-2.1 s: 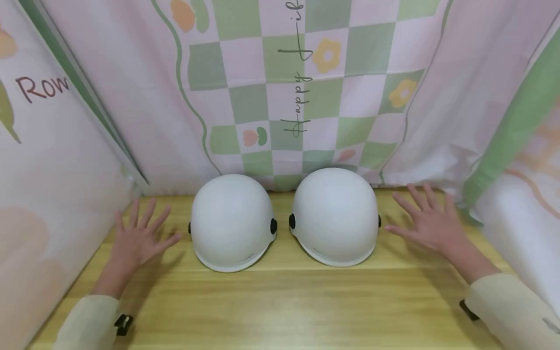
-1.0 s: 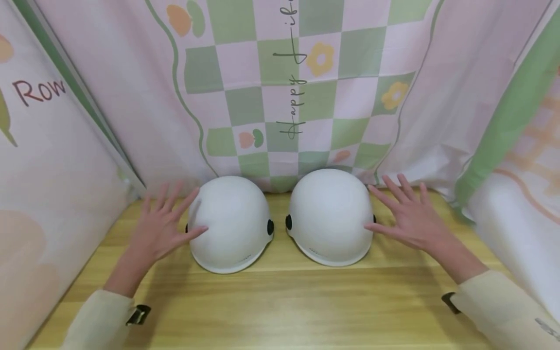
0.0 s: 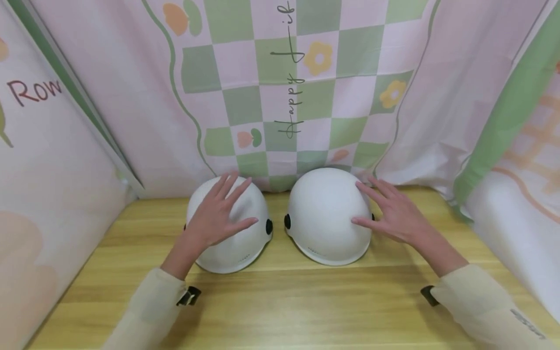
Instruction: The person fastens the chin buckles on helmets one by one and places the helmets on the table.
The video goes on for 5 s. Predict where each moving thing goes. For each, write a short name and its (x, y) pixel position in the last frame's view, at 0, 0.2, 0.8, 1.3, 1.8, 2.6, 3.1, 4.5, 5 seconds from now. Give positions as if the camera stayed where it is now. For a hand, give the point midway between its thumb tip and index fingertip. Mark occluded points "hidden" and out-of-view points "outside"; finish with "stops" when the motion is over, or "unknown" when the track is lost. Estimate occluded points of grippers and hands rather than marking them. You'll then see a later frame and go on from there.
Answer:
left hand: (264, 199) (276, 201) (298, 205) (308, 204) (309, 199) (312, 200) stops
right hand: (368, 201) (368, 199) (370, 194) (373, 194) (374, 196) (376, 197) (376, 198) (380, 197) (384, 199)

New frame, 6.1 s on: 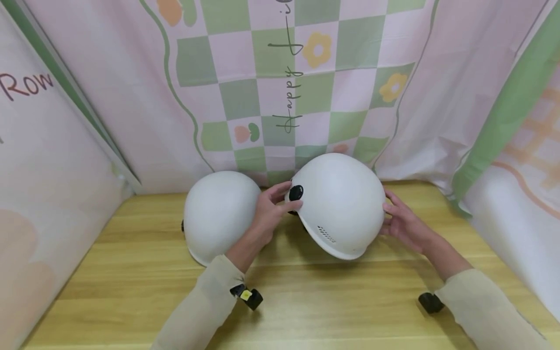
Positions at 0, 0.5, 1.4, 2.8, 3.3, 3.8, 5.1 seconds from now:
left hand: (309, 192) (309, 190) (309, 189) (310, 187) (310, 189) (315, 186) (322, 179)
right hand: (392, 194) (392, 195) (390, 191) (378, 181) (375, 181) (350, 187) (343, 191)

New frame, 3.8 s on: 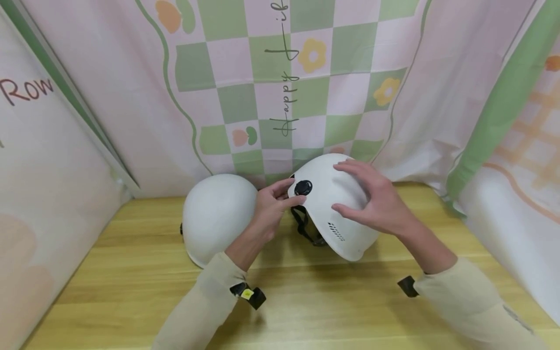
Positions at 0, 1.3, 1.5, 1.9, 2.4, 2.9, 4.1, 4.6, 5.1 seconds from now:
white helmet with black chin strap: (339, 206) (344, 203) (345, 203) (348, 202) (353, 205) (354, 200) (352, 200) (351, 205) (351, 204)
left hand: (312, 188) (319, 181) (315, 181) (301, 188) (296, 188) (290, 187) (295, 195) (295, 197) (303, 198)
right hand: (346, 188) (339, 193) (341, 192) (350, 188) (374, 179) (397, 174) (403, 170) (397, 182) (397, 182)

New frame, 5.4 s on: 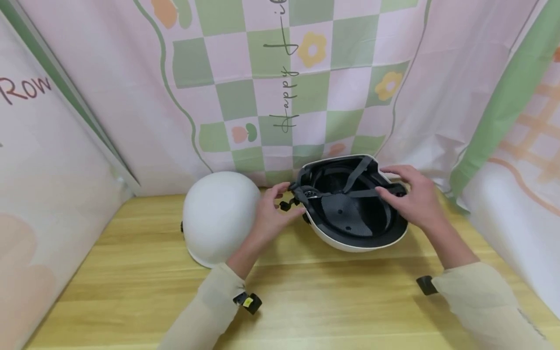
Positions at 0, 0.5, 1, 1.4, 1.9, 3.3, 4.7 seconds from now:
left hand: (308, 195) (308, 197) (318, 204) (319, 208) (320, 203) (321, 205) (317, 202)
right hand: (389, 179) (357, 190) (349, 193) (348, 192) (350, 190) (357, 180) (380, 170)

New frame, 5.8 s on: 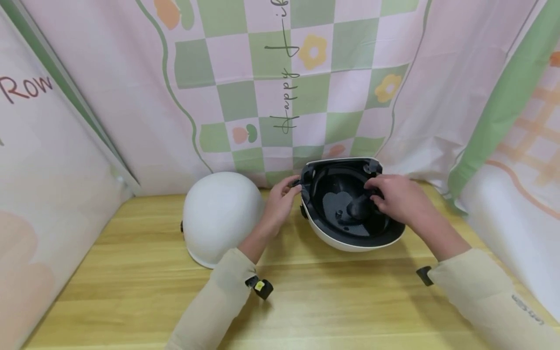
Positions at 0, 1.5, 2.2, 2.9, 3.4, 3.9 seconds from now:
right hand: (380, 192) (349, 207) (353, 216) (354, 204) (358, 199) (363, 200)

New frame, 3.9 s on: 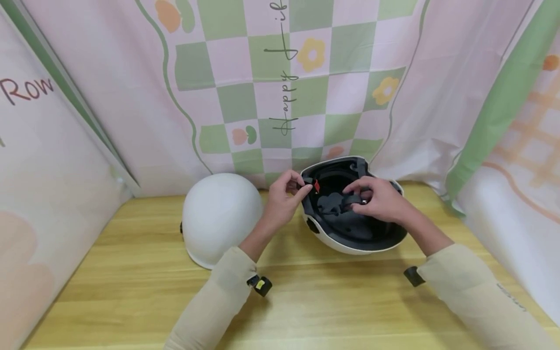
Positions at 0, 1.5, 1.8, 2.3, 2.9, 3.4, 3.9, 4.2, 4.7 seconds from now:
left hand: (319, 185) (326, 201) (328, 195) (327, 193) (323, 190) (322, 191) stops
right hand: (361, 201) (358, 204) (359, 201) (358, 193) (361, 188) (361, 198) (356, 198) (354, 195) (359, 196)

